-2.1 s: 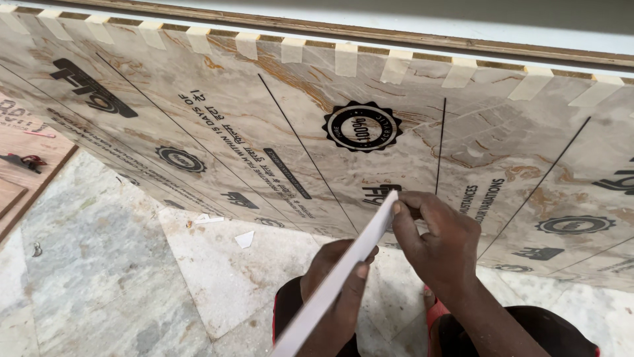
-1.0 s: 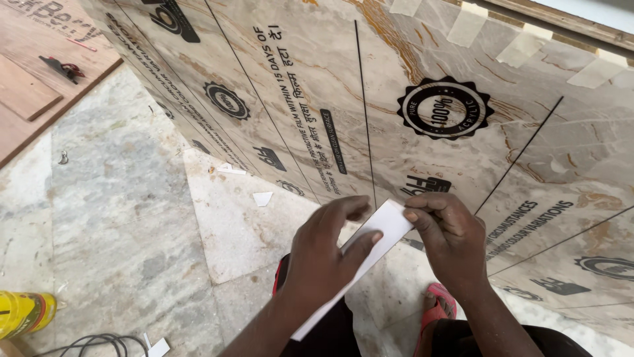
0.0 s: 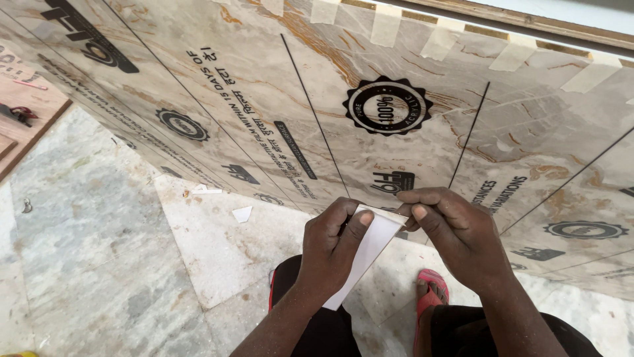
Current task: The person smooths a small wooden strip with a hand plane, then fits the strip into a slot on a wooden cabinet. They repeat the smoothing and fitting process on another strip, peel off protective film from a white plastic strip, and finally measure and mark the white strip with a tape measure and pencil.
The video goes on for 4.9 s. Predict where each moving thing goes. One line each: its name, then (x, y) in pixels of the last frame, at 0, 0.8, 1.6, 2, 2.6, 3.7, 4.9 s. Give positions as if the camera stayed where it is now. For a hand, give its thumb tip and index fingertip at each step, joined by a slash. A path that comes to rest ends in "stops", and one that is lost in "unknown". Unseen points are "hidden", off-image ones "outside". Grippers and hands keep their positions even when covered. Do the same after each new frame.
white and gold laminate strip: (365, 254) (363, 261) (381, 259) (395, 254) (420, 246) (358, 211) (318, 239)
left hand: (367, 213)/(365, 224) (373, 217)/(372, 224) (396, 218)/(383, 229) (396, 213)/(392, 228) (418, 241)/(416, 233) (424, 248)/(418, 250) (410, 237)/(404, 229)
right hand: (416, 210)/(404, 198) (409, 217)/(402, 210) (406, 225)/(401, 222) (422, 228)/(414, 223) (436, 256)/(444, 242) (451, 226)/(436, 217) (420, 237)/(424, 217)

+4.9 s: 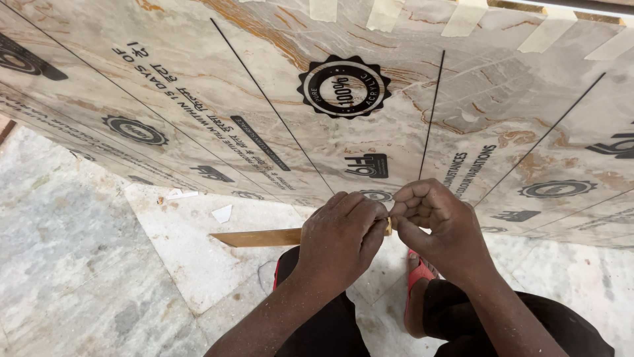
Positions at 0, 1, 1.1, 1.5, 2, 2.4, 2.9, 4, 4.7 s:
white and gold laminate strip: (292, 237) (291, 250) (290, 242) (293, 231) (292, 230) (356, 255) (387, 263) (592, 265) outside
left hand: (385, 224)/(379, 216) (375, 220)/(366, 216) (378, 222)/(368, 217) (381, 231)/(377, 217) (377, 231)/(372, 225) (362, 213)/(361, 208) (401, 215)/(408, 197) outside outside
right hand: (398, 221)/(399, 200) (397, 216)/(394, 210) (392, 225)/(388, 215) (393, 233)/(394, 224) (390, 229)/(390, 220) (411, 195)/(401, 207) (424, 230)/(427, 206) outside outside

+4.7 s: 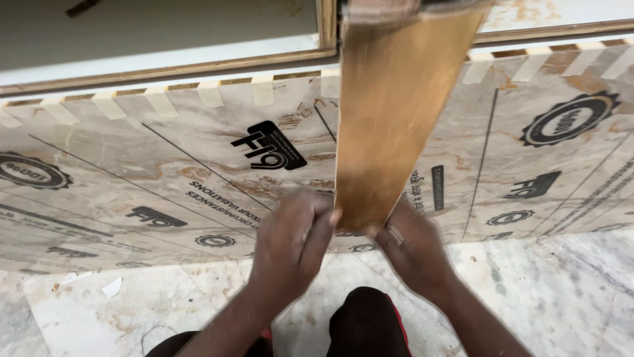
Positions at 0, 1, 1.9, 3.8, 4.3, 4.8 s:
white and gold laminate strip: (388, 114) (386, 66) (387, 61) hidden hidden (388, 64)
left hand: (335, 210)/(330, 215) (351, 62)/(341, 73) (356, 69)/(345, 62) unknown
right hand: (368, 227)/(371, 211) (445, 65)/(433, 69) (418, 58)/(415, 63) (396, 73)/(402, 72) (396, 76)/(402, 76) (389, 75)/(395, 75)

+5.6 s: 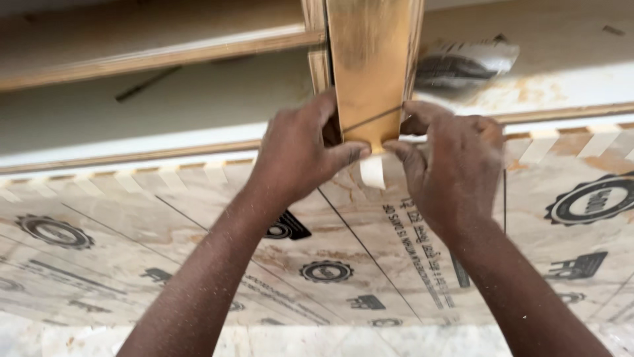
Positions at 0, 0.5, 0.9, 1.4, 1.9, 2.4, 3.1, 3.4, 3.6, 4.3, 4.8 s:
white and gold laminate strip: (371, 60) (363, 30) (370, 30) (369, 40) (382, 46) (377, 125) (380, 137) (381, 135) (386, 117) (412, 46) (417, 4)
left hand: (367, 151)/(346, 105) (364, 156)/(344, 111) (365, 155)/(333, 119) (360, 153)/(335, 139) (358, 150)/(336, 135) (358, 148)/(338, 134) (360, 143)/(345, 138) (361, 146)/(343, 137) (363, 151)/(334, 140) (362, 154)/(346, 138) (358, 155)/(346, 138)
right hand: (388, 148)/(415, 111) (386, 151)/(405, 101) (386, 148)/(407, 127) (389, 147)/(408, 143) (390, 149)/(414, 150) (399, 147)/(422, 136) (400, 141)/(408, 135) (403, 143)/(413, 139) (403, 140)/(417, 135) (416, 153)/(433, 142) (403, 153)/(424, 149)

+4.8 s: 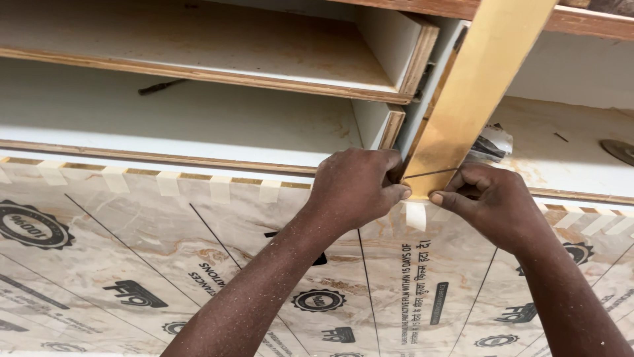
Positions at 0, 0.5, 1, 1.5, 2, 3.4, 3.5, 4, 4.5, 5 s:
white and gold laminate strip: (474, 89) (423, 154) (425, 167) (435, 126) (464, 100) (328, 185) (210, 211) outside hidden hidden
left hand: (408, 194)/(393, 178) (400, 195)/(387, 176) (401, 191)/(389, 172) (406, 194)/(386, 173) (405, 197)/(391, 179) (204, 201)/(221, 171) (98, 190)/(148, 177) outside unknown
right hand: (432, 198)/(446, 197) (448, 185)/(444, 183) (470, 168)/(456, 171) (468, 159)/(466, 158) (437, 154)/(495, 132) (307, 245)/(324, 224) (223, 261)/(243, 243) outside outside outside

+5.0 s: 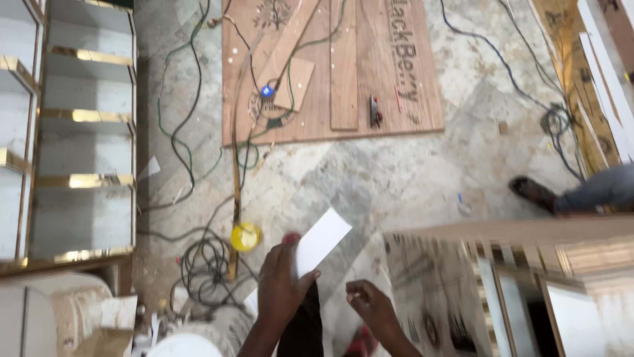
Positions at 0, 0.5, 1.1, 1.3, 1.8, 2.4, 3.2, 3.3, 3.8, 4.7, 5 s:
white and gold laminate strip: (309, 250) (299, 104) outside outside outside (349, 2) (304, 43) (341, 38) (331, 154) (328, 142) (332, 139)
green power saw with white base plate: hidden hidden outside outside outside outside outside (431, 22) (402, 113) (422, 169) (429, 176)
left hand: (316, 273)/(295, 236) (303, 119)/(292, 94) outside outside outside (354, 1)/(342, 0) (310, 56)/(299, 44) (340, 50)/(333, 38) (326, 160)/(321, 152) (332, 148)/(332, 136) (336, 144)/(335, 132)
right hand: (349, 296)/(349, 288) (352, 186)/(356, 182) (442, 20)/(430, 34) outside outside outside (471, 16)/(463, 25) (460, 48)/(451, 58) (428, 137)/(421, 143) (440, 195)/(435, 197) (451, 202)/(447, 204)

